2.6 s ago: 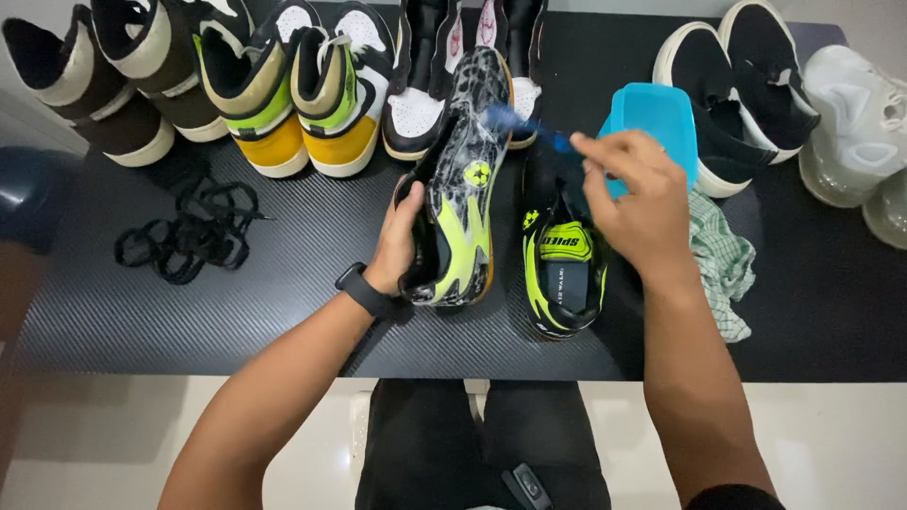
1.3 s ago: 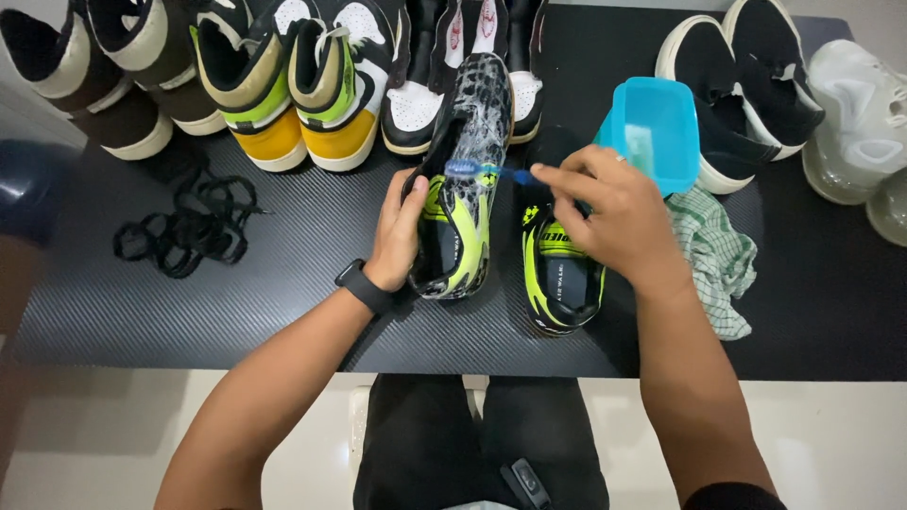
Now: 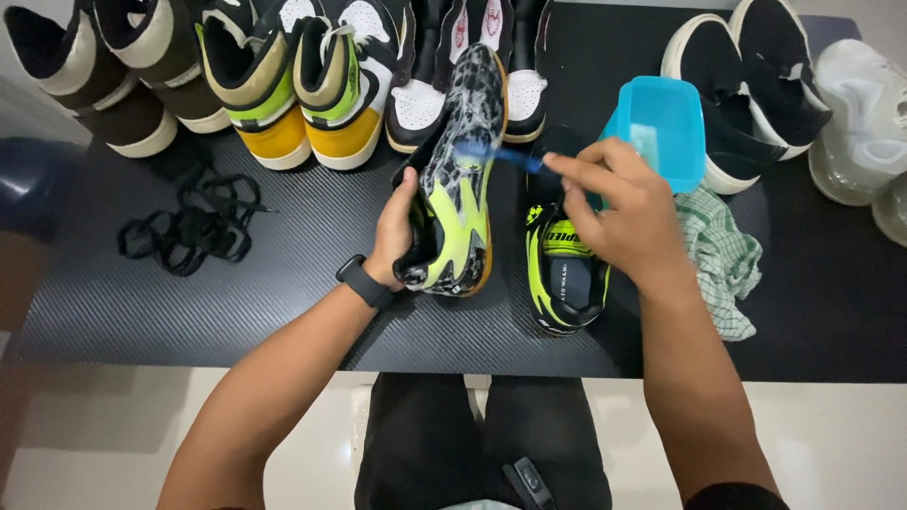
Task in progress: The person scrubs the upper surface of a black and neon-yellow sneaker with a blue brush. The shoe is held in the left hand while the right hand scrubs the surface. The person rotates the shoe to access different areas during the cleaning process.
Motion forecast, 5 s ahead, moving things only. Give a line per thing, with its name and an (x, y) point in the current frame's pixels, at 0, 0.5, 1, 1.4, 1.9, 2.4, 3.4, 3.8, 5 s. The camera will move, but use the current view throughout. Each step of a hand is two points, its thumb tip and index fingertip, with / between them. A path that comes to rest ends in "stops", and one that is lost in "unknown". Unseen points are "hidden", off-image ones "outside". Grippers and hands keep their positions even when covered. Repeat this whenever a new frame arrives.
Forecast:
black and neon-yellow soapy sneaker: (453, 177) (444, 181) (459, 180) (479, 182) (485, 191) (485, 189) (487, 189) (477, 185) (454, 181)
blue toothbrush: (527, 163) (512, 178) (557, 134) (574, 118) (573, 121) (564, 136) (594, 109) (589, 113) (549, 134)
left hand: (429, 165)/(464, 167) (421, 160)/(434, 202) (448, 184)/(459, 173) (443, 187)/(445, 168) (464, 202)/(448, 167) (467, 198)/(448, 165) (454, 199)/(448, 168) (435, 181)/(450, 165) (419, 165)/(452, 192)
right hand: (577, 177)/(546, 162) (561, 186)/(532, 174) (595, 156)/(574, 134) (618, 143)/(595, 123) (615, 142)/(590, 123) (609, 154)/(584, 140) (631, 138)/(615, 115) (627, 139)/(610, 113) (589, 155)/(569, 132)

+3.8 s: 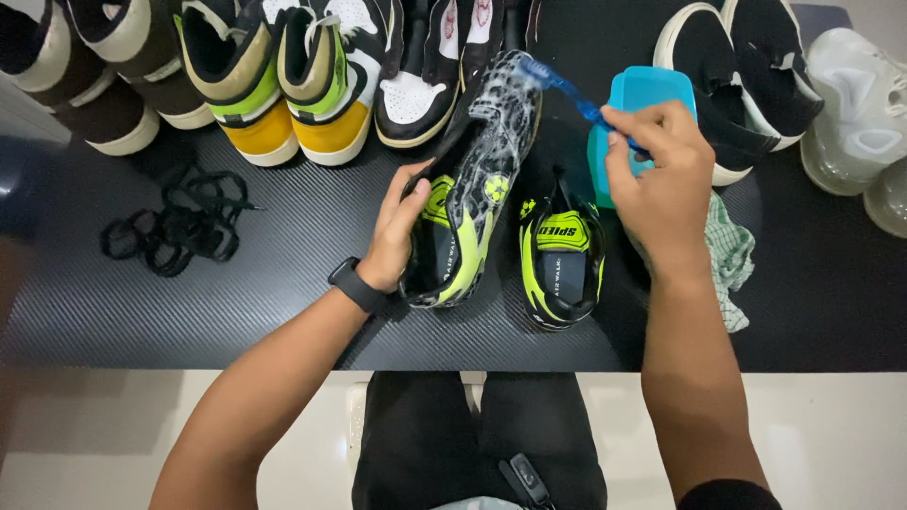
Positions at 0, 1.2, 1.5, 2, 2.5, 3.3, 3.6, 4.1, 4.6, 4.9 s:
black and neon-yellow soapy sneaker: (469, 181) (444, 179) (446, 183) (444, 179) (430, 164) (435, 157) (444, 159) stops
blue toothbrush: (582, 106) (542, 129) (535, 131) (543, 126) (514, 147) (526, 133) (529, 133) (520, 142) (513, 154) (506, 159)
left hand: (426, 178)/(441, 162) (409, 163)/(443, 190) (413, 166)/(444, 186) (435, 189)/(448, 166) (421, 163)/(441, 179) (418, 186)/(404, 147) (412, 180)/(404, 145) (428, 189)/(400, 141) stops
right hand: (621, 133)/(604, 106) (583, 150)/(562, 127) (575, 157)/(556, 132) (582, 151)/(562, 126) (554, 169)/(531, 146) (573, 157)/(542, 135) (579, 156)/(545, 133) (574, 158)/(538, 143) (566, 170)/(534, 153) (561, 174)/(526, 159)

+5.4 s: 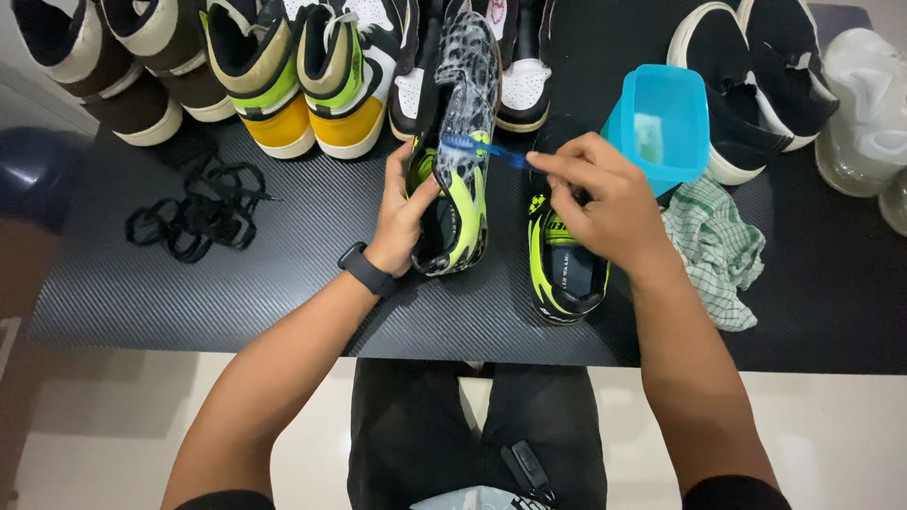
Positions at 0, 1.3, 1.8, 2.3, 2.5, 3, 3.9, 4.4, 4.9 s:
black and neon-yellow soapy sneaker: (455, 147) (448, 154) (441, 156) (440, 165) (440, 165) (436, 162) (452, 159) (455, 156) (454, 151)
blue toothbrush: (512, 157) (515, 153) (525, 137) (531, 130) (517, 152) (501, 188) (524, 141) (516, 156) (517, 156)
left hand: (430, 178)/(410, 140) (426, 153)/(435, 188) (418, 163)/(461, 163) (435, 166)/(489, 184) (432, 174)/(488, 190) (417, 176)/(484, 192) (422, 161)/(444, 175) (435, 164)/(443, 146) (425, 164)/(435, 154)
right hand: (564, 177)/(530, 161) (559, 170)/(537, 153) (566, 158)/(544, 134) (574, 150)/(548, 127) (553, 171)/(537, 154) (542, 193)/(517, 181) (573, 161)/(545, 142) (571, 170)/(539, 151) (568, 170)/(537, 153)

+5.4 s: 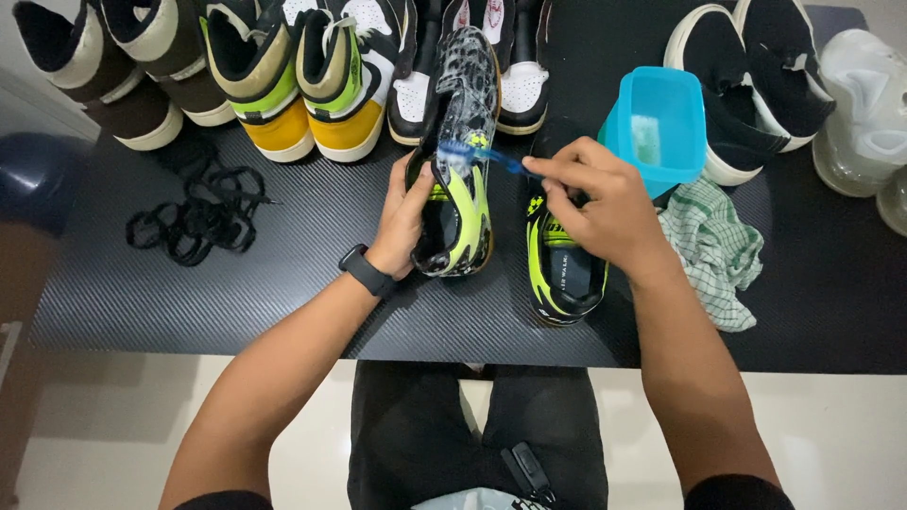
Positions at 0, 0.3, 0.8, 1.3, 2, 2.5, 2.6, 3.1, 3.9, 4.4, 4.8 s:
black and neon-yellow soapy sneaker: (455, 154) (455, 155) (469, 163) (482, 171) (483, 176) (476, 169) (475, 171) (471, 179) (461, 168) (447, 158) (462, 168)
blue toothbrush: (507, 163) (506, 168) (548, 121) (578, 99) (567, 111) (554, 114) (552, 117) (548, 120) (542, 117) (536, 124) (531, 126)
left hand: (428, 168)/(429, 152) (426, 168)/(430, 156) (431, 170)/(434, 150) (455, 191)/(441, 148) (458, 199)/(440, 147) (435, 179)/(441, 147) (434, 180)/(441, 151) (428, 178)/(445, 153) (417, 169)/(440, 152) (412, 170)/(438, 154) (427, 177)/(439, 165)
right hand: (553, 181)/(528, 162) (554, 180)/(525, 164) (594, 144)/(566, 124) (619, 129)/(594, 102) (608, 133)/(582, 112) (600, 138)/(573, 117) (599, 137)/(571, 116) (596, 143)/(565, 122) (588, 146)/(560, 124) stops

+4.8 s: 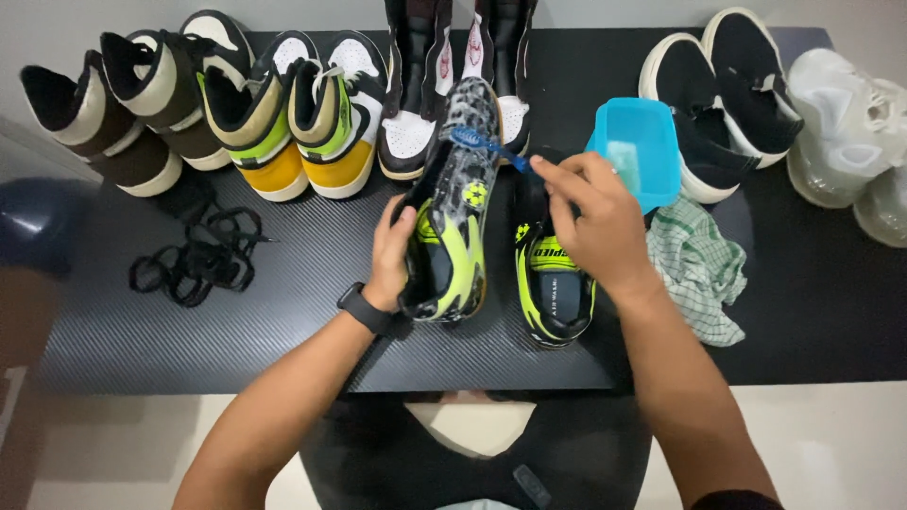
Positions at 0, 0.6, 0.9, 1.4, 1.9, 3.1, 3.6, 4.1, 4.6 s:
black and neon-yellow soapy sneaker: (452, 201) (447, 167) (433, 184) (449, 194) (447, 202) (449, 188) (457, 189) (448, 188) (440, 187)
blue toothbrush: (516, 160) (521, 142) (515, 158) (520, 155) (529, 146) (513, 168) (505, 185) (515, 163) (498, 191)
left hand: (419, 212)/(431, 199) (416, 180)/(429, 183) (419, 189)/(431, 189) (425, 199)/(441, 201) (425, 205)/(442, 209) (425, 204)/(422, 176) (428, 202)/(429, 178) (427, 205)/(424, 178) (422, 199)/(437, 184)
right hand: (564, 178)/(536, 159) (565, 165)/(539, 143) (560, 176)/(531, 156) (559, 174)/(534, 157) (569, 166)/(543, 150) (560, 188)/(532, 172) (551, 194)/(522, 184) (559, 185)/(530, 167) (540, 199)/(514, 190)

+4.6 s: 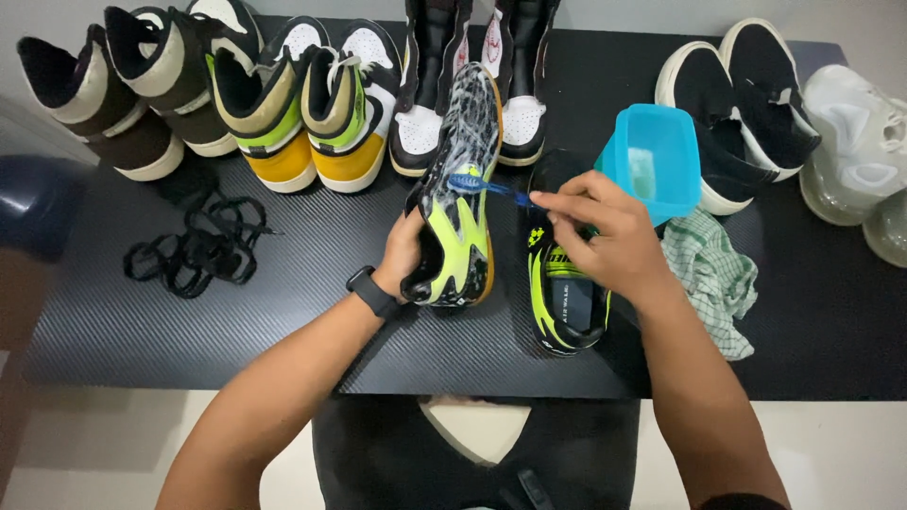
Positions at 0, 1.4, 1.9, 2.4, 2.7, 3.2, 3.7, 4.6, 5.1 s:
black and neon-yellow soapy sneaker: (456, 190) (429, 184) (423, 179) (432, 183) (440, 188) (454, 191) (465, 199) (453, 199) (444, 198)
blue toothbrush: (517, 197) (506, 227) (502, 238) (507, 210) (507, 227) (515, 198) (509, 213) stops
left hand: (437, 201)/(452, 186) (409, 193)/(440, 182) (412, 182)/(431, 187) (424, 184)/(439, 190) (431, 188)/(444, 201) (438, 197)/(449, 190) (444, 210)/(449, 194) (460, 231)/(463, 208) (431, 203)/(456, 199)
right hand: (560, 208)/(535, 197) (548, 230)/(525, 224) (543, 236)/(520, 234) (549, 219)/(524, 211) (546, 230)/(527, 226) (556, 211)/(536, 198) (551, 217)/(528, 207) stops

